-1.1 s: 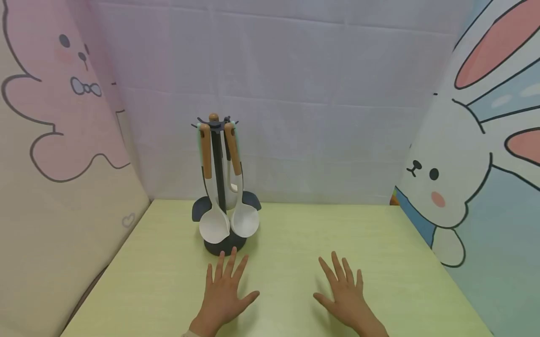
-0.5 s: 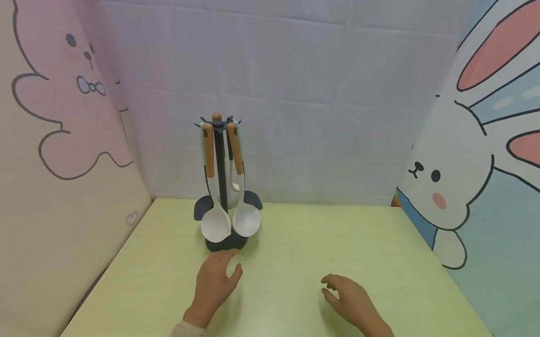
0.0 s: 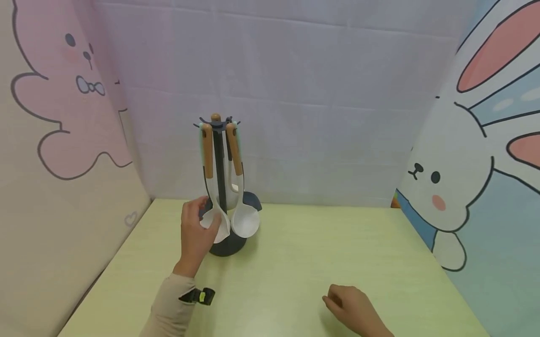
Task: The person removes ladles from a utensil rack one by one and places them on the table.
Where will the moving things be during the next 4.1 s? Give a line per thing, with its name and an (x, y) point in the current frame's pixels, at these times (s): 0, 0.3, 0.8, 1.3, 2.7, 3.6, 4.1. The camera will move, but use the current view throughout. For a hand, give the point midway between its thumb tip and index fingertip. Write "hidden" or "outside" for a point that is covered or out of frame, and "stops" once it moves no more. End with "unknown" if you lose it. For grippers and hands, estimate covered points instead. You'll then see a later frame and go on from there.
black utensil rack with hanging utensils: (222, 187) (222, 187) (221, 186) (221, 187) (221, 198) (223, 212) (223, 218)
white ladle with wooden handle: (240, 186) (240, 186) (240, 186) (239, 186) (240, 197) (242, 214) (243, 219)
dark spatula with mint handle: (244, 175) (244, 175) (244, 175) (243, 175) (244, 185) (247, 197) (248, 200)
left hand: (211, 207) (211, 183) (218, 176) (220, 177) (220, 186) (222, 200) (221, 206)

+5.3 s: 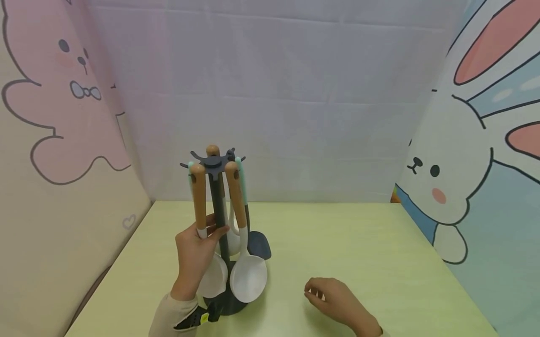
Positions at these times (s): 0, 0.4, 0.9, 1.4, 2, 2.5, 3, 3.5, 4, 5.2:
white ladle with wooden handle: (243, 236) (243, 238) (242, 238) (243, 237) (241, 237) (244, 238) (246, 237) (248, 235) (251, 233) (299, 219)
right hand: (303, 295) (286, 270) (256, 244) (240, 248) (234, 255) (237, 253) (239, 253) (241, 251) (244, 248) (289, 233)

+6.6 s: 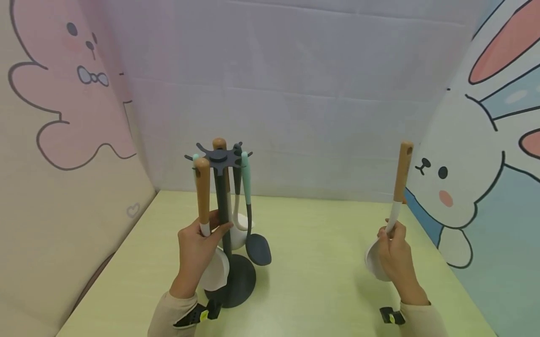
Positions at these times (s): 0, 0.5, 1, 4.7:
white ladle with wooden handle: (396, 210) (410, 213) (426, 222) (436, 259)
right hand: (384, 227) (406, 233) (425, 240) (438, 264)

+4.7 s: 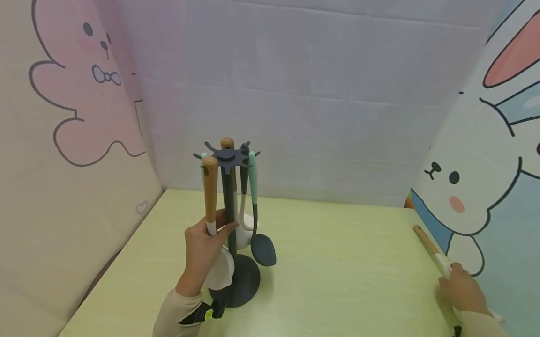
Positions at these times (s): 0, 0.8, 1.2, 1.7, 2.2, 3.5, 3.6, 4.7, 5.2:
white ladle with wooden handle: (445, 267) (453, 275) stops
right hand: (448, 272) (398, 227) (371, 217) (342, 207) (304, 203) (249, 218) (248, 219) (252, 219) (254, 217)

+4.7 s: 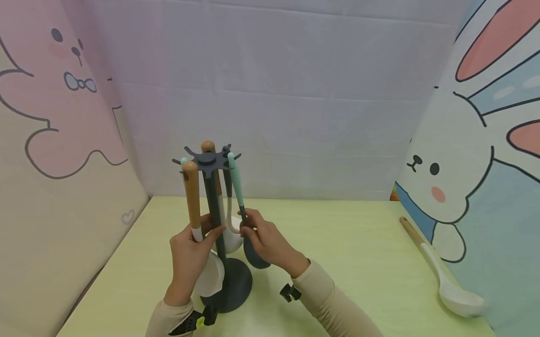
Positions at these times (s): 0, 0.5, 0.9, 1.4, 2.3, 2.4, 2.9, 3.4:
dark spatula with mint handle: (243, 213) (245, 210) (248, 209) (258, 205) (290, 198) (299, 197) (333, 197) hidden
right hand: (239, 222) (241, 220) (244, 219) (253, 214) (285, 206) (293, 204) (326, 204) unknown

